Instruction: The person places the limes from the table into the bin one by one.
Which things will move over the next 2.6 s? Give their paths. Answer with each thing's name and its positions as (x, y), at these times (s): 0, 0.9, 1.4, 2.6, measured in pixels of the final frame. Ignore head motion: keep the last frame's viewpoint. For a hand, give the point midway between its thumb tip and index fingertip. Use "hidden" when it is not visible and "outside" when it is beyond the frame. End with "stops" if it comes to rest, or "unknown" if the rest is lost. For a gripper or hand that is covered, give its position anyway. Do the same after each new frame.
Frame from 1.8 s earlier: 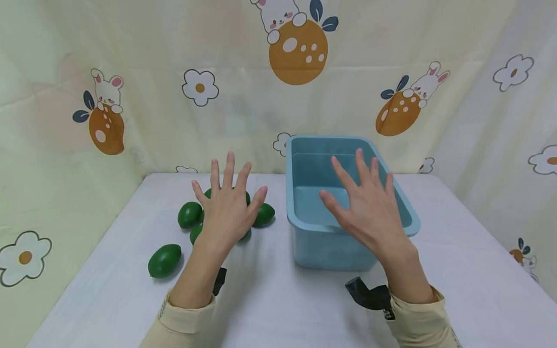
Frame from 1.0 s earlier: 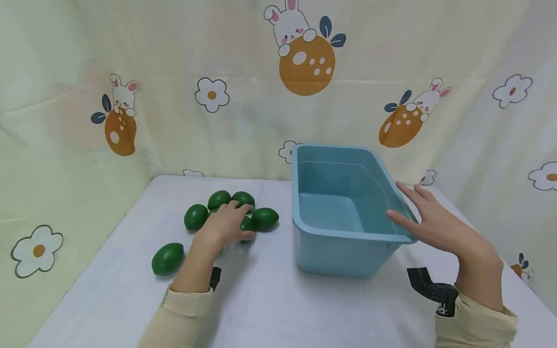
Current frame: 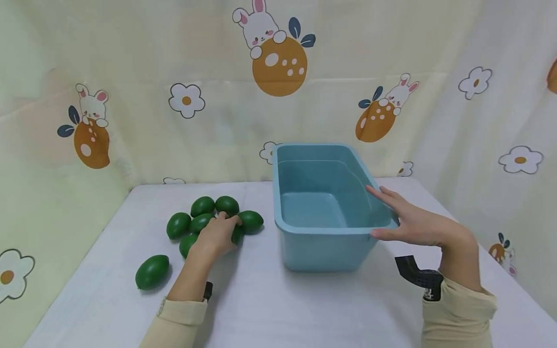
green lime: (235, 233) (266, 202) (287, 203) (308, 228)
left hand: (249, 233) (281, 204) (302, 206) (304, 209)

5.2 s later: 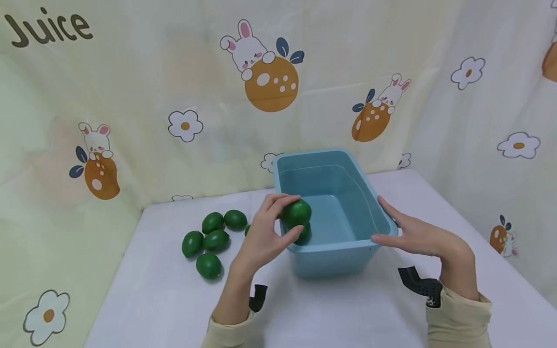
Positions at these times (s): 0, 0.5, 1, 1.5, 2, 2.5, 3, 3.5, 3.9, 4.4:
green lime: (296, 214) (338, 221) stops
green lime: (209, 266) (209, 266) (203, 259) (203, 260) (207, 259) (232, 231) (294, 212) (307, 224) hidden hidden
left hand: (307, 212) (280, 193) (220, 240) (222, 252) (223, 254) (247, 229) (307, 212) (330, 210) (276, 213) (211, 229)
right hand: (381, 214) (377, 212) (373, 212) (370, 211) (373, 210) stops

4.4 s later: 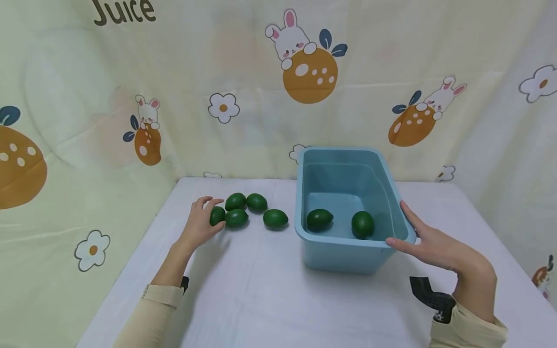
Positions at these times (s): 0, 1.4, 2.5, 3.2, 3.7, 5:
green lime: (217, 216) (230, 206) (346, 209) (345, 237) stops
left hand: (235, 210) (246, 205) (365, 212) (292, 197) (254, 215) (259, 223)

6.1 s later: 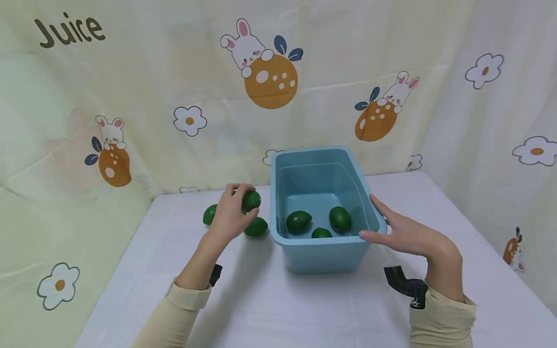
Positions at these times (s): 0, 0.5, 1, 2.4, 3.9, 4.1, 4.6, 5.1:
green lime: (250, 201) (289, 196) (329, 202) stops
green lime: (211, 215) (211, 215) (211, 215) (214, 212) (230, 206) (247, 208) (282, 209) (317, 218)
left hand: (266, 199) (303, 197) (317, 195) (227, 211) (246, 205) (262, 208) (298, 210) (318, 201)

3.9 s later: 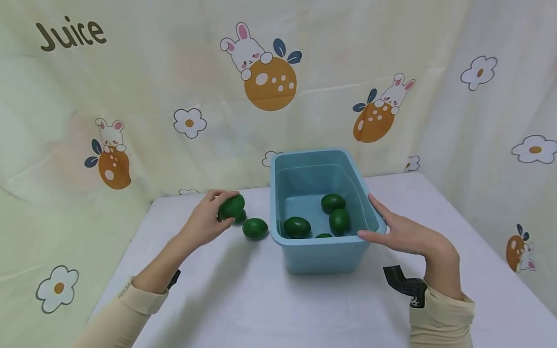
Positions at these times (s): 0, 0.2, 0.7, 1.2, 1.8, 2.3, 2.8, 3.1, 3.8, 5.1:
green lime: (231, 207) (248, 209) (283, 210) (316, 219) stops
green lime: (239, 217) (239, 217) (239, 217) (239, 217) (239, 217) (239, 217) (236, 212) (235, 212) (221, 220) (262, 205)
left hand: (247, 206) (263, 209) (298, 211) (318, 201) (266, 202) (243, 213) (254, 213) (251, 213) (241, 217) (282, 201)

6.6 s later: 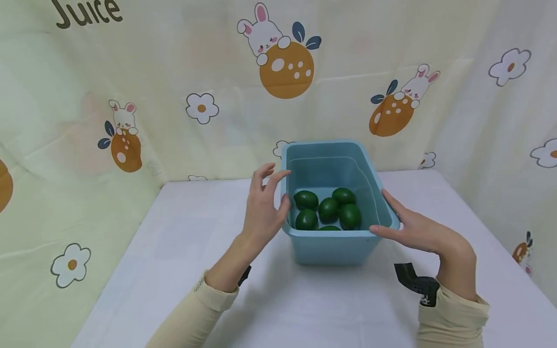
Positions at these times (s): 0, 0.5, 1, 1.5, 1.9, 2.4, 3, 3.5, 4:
green lime: (265, 218) (265, 218) (268, 221) (264, 221) (258, 221) (254, 201) (279, 192) (307, 192) (339, 213)
left hand: (298, 184) (276, 210) (284, 222) (281, 219) (275, 216) (273, 196) (299, 186) (325, 186) (328, 179)

